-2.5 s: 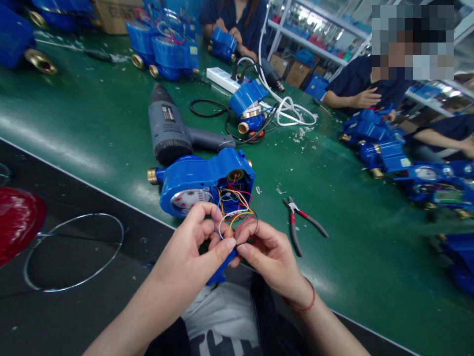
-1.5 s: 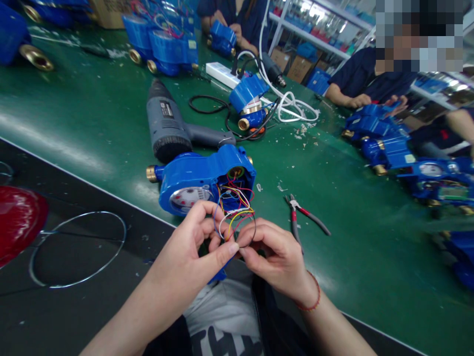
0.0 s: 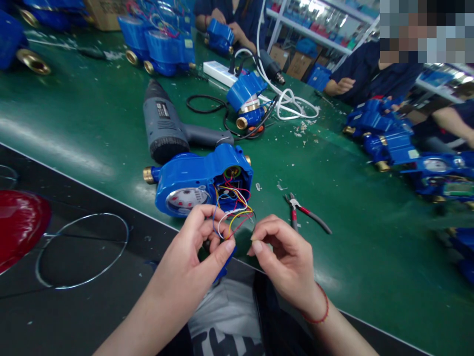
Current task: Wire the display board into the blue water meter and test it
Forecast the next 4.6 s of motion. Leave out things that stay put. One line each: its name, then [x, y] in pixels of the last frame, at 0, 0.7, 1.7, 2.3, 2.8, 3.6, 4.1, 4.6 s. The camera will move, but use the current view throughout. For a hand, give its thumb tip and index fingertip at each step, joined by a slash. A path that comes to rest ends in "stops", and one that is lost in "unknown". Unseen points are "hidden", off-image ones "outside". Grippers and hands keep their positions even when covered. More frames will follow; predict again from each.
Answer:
LCD display board in blue frame: [224, 267] [220, 249] [221, 247] stops
left hand: [233, 236]/[223, 221] [230, 236]/[234, 242] [228, 236]/[234, 240] [228, 238]/[231, 240] [226, 237]/[231, 237] stops
right hand: [254, 243]/[251, 247] [240, 235]/[236, 240] [235, 242]/[242, 242] [240, 235]/[246, 242] [240, 237]/[239, 246] [242, 226]/[243, 234] [241, 235]/[238, 242] [241, 239]/[240, 245]

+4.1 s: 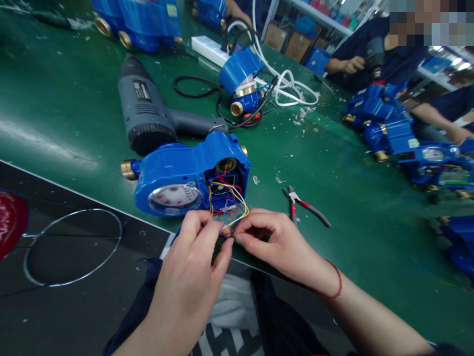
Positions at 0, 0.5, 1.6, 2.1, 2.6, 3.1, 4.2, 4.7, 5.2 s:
right hand: [237, 235]/[234, 243] [238, 238]/[236, 245] [235, 235]/[234, 236] [236, 223]/[237, 230] [237, 234]/[230, 238] [232, 235]/[227, 246] [233, 240]/[231, 247] [240, 235]/[235, 245] [237, 244]/[225, 242]

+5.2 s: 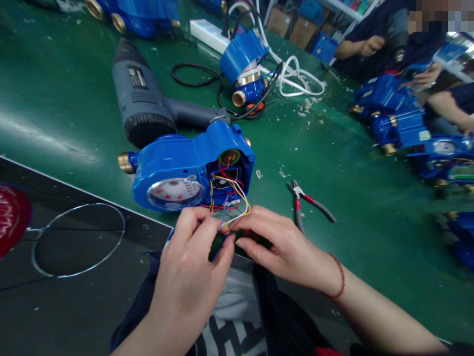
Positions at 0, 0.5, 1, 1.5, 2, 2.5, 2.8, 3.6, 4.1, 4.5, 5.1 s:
left hand: [222, 230]/[224, 234] [223, 233]/[224, 238] [220, 229]/[228, 231] [216, 226]/[226, 239] [220, 224]/[226, 233] [222, 223]/[227, 234] [220, 222]/[227, 230] [221, 223]/[229, 224] [223, 225]/[229, 228] [221, 225]/[224, 230] [227, 228]/[225, 229]
right hand: [241, 240]/[229, 238] [236, 242]/[232, 247] [237, 234]/[236, 240] [216, 224]/[218, 229] [231, 211]/[233, 221] [230, 212]/[230, 223] [228, 216]/[228, 224] [234, 213]/[230, 218] [236, 215]/[229, 222] [266, 202]/[259, 204] [246, 222]/[236, 223]

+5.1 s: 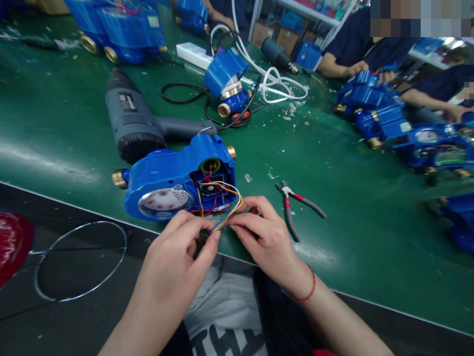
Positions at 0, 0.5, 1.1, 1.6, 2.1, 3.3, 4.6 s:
LCD display board in blue frame: [206, 243] [210, 250] [210, 253] [205, 272] [224, 254] [221, 252] [224, 260]
bundle of coloured wires: [230, 209] [230, 209] [230, 208] [222, 208] [228, 200] stops
left hand: [217, 231]/[216, 233] [215, 230]/[216, 236] [212, 230]/[216, 238] [213, 231]/[210, 246] [226, 222]/[225, 233] [214, 194]/[221, 206] [231, 223]/[224, 220]
right hand: [235, 224]/[226, 225] [244, 215]/[234, 214] [222, 226]/[220, 233] [258, 194]/[251, 198] [216, 273]/[254, 201] [224, 261]/[248, 202] [251, 235]/[255, 195]

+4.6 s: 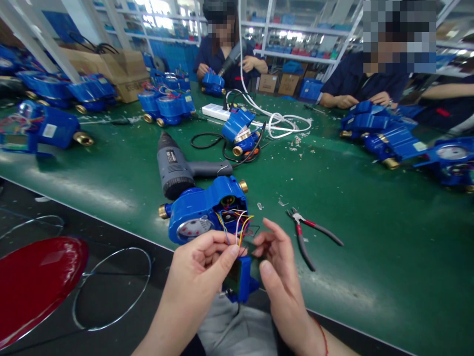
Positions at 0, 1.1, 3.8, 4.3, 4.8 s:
LCD display board in blue frame: [240, 278] [236, 281] hidden [180, 277] [180, 276]
bundle of coloured wires: [239, 227] [240, 229] [216, 251] [211, 254] [215, 250]
right hand: [261, 258]/[264, 223] [266, 216]/[267, 227] [227, 244]/[227, 249] [220, 255]/[219, 263] [230, 245]/[219, 245]

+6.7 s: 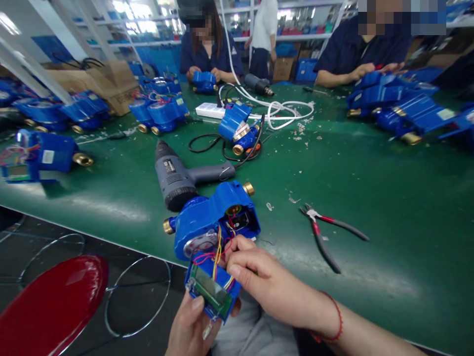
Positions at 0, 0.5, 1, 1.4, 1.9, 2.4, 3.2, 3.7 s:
LCD display board in blue frame: [212, 289] [217, 284] [219, 286] [223, 285] [232, 294] [220, 302] [213, 295] [214, 295]
left hand: [204, 289]/[215, 265] [220, 290]/[217, 263] [219, 284]/[220, 254] [222, 280]/[221, 254] [229, 291]/[227, 288] [211, 289]/[213, 298] [206, 276]/[206, 281] [202, 279]/[204, 289]
right hand: [227, 268]/[242, 289] [226, 270]/[234, 291] [228, 285]/[235, 301] [235, 278]/[236, 294] [260, 260]/[239, 276] [237, 277]/[236, 286] [228, 302]/[239, 289] [233, 284]/[233, 277]

